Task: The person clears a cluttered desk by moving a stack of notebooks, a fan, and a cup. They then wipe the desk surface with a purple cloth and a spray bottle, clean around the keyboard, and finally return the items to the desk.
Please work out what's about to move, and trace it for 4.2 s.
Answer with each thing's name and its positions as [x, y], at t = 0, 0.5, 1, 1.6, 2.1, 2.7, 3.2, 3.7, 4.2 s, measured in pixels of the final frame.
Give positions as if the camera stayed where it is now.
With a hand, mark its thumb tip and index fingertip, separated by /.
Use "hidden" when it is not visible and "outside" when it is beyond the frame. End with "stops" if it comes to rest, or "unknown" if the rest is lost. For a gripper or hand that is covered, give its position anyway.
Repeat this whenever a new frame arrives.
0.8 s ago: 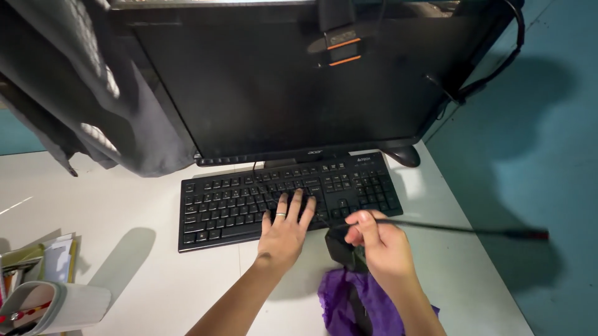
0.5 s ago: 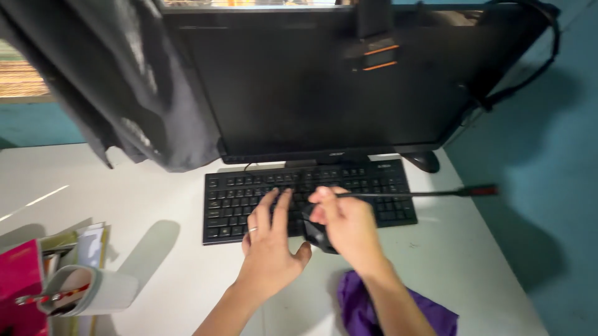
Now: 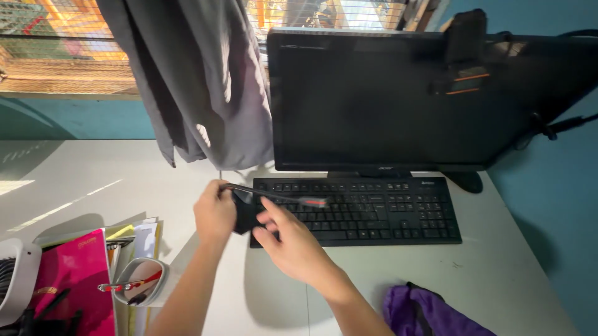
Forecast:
black gooseneck microphone: [245, 211] [230, 191] stops
black keyboard: [355, 211] [355, 211] [354, 205] [361, 188] [366, 179] stops
purple cloth: [428, 315] [428, 315] [494, 304] [470, 269] [302, 263] [460, 241] [411, 230] [453, 262] [548, 266]
left hand: [227, 191]/[229, 185] [213, 189]/[186, 178] [317, 242]/[322, 202] [300, 201]/[317, 180] [300, 187]/[318, 168] [319, 181]/[322, 164] stops
right hand: [257, 234]/[266, 202] [376, 311]/[386, 273] [482, 314]/[488, 283] [433, 276]/[441, 241] [274, 290]/[266, 259] [439, 238]/[446, 212] [384, 241]/[376, 214] [427, 279]/[417, 250] [518, 255]/[528, 243]

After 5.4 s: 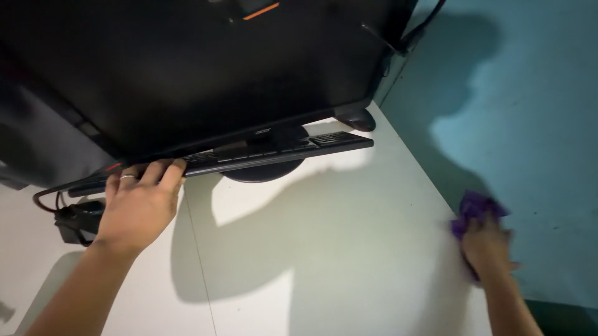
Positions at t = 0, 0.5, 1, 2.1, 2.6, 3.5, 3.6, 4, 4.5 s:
black keyboard: [229, 161] [234, 165] [229, 168] [279, 230] [278, 242] [263, 229] stops
purple cloth: [478, 222] [225, 241] [414, 152] [410, 224] [395, 227] [273, 192] [302, 182] [365, 160] [389, 127]
left hand: [176, 186]/[177, 162] [185, 190]/[183, 166] [192, 201]/[182, 177] [166, 258]/[157, 264] [175, 265]/[159, 274] [147, 253]/[144, 253] [135, 253]/[135, 253] [179, 250]/[158, 225] [77, 108]/[49, 99]
right hand: [471, 219]/[488, 208] [221, 257]/[212, 233] [420, 152]/[425, 145] [399, 204]/[401, 212] [398, 224]/[406, 220] [279, 188]/[291, 172] [309, 173]/[327, 170] [373, 142]/[378, 149] [389, 94]/[389, 94]

